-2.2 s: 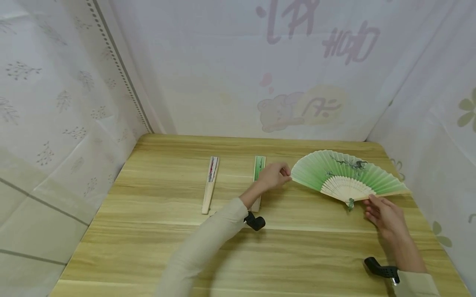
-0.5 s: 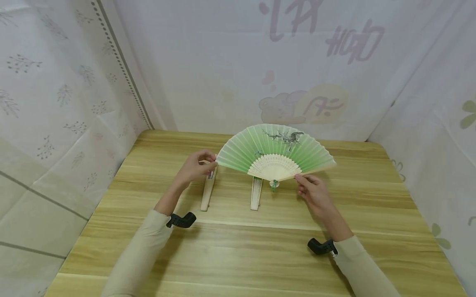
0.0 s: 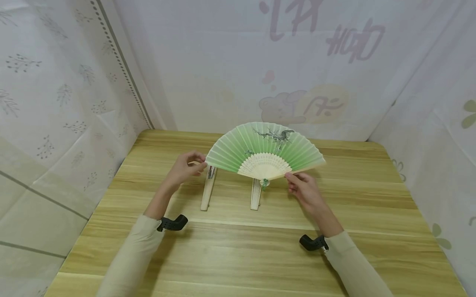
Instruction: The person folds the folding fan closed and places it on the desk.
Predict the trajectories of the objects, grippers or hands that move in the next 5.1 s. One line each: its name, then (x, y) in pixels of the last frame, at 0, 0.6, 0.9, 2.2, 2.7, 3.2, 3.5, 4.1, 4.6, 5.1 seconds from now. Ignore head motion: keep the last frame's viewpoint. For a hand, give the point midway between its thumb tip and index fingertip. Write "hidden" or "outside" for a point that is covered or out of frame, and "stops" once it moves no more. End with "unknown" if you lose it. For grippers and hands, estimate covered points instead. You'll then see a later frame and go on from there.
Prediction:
left hand: (200, 164) (195, 164) (196, 165) (201, 159) (201, 158) (201, 160) (201, 158) (204, 153) (206, 152) (209, 150)
right hand: (281, 177) (275, 177) (277, 175) (281, 171) (279, 172) (278, 172) (276, 172) (274, 172) (273, 172) (270, 172)

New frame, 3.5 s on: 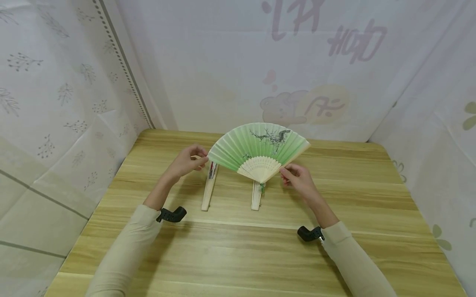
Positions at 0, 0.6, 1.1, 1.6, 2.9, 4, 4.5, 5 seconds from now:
left hand: (201, 158) (204, 153) (207, 152) (209, 150) (218, 141) (226, 136) (230, 134) (234, 133)
right hand: (276, 172) (274, 172) (273, 172) (270, 172) (264, 171) (262, 170) stops

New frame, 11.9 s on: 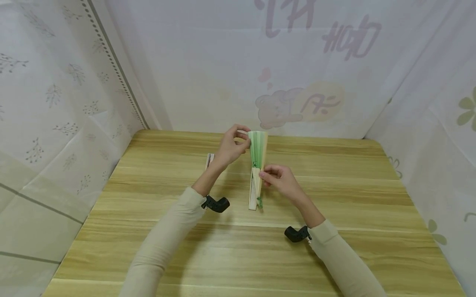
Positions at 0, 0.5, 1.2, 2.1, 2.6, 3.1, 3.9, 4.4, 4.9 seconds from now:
left hand: (244, 136) (245, 137) (244, 137) (248, 137) (246, 137) (244, 138) (244, 136) (246, 151) (256, 169)

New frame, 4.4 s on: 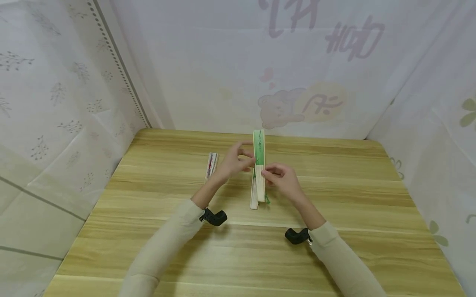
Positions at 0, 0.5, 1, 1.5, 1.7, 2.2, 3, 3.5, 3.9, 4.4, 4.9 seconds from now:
green bamboo folding fan: (260, 165) (268, 167) (280, 173) (290, 179) (293, 182) (301, 185) (300, 189) stops
left hand: (249, 151) (258, 169) (271, 176) (281, 182) (284, 185) (292, 189) (292, 193) stops
right hand: (256, 172) (264, 173) (276, 178) (287, 182) (290, 184) (298, 188) (298, 193) stops

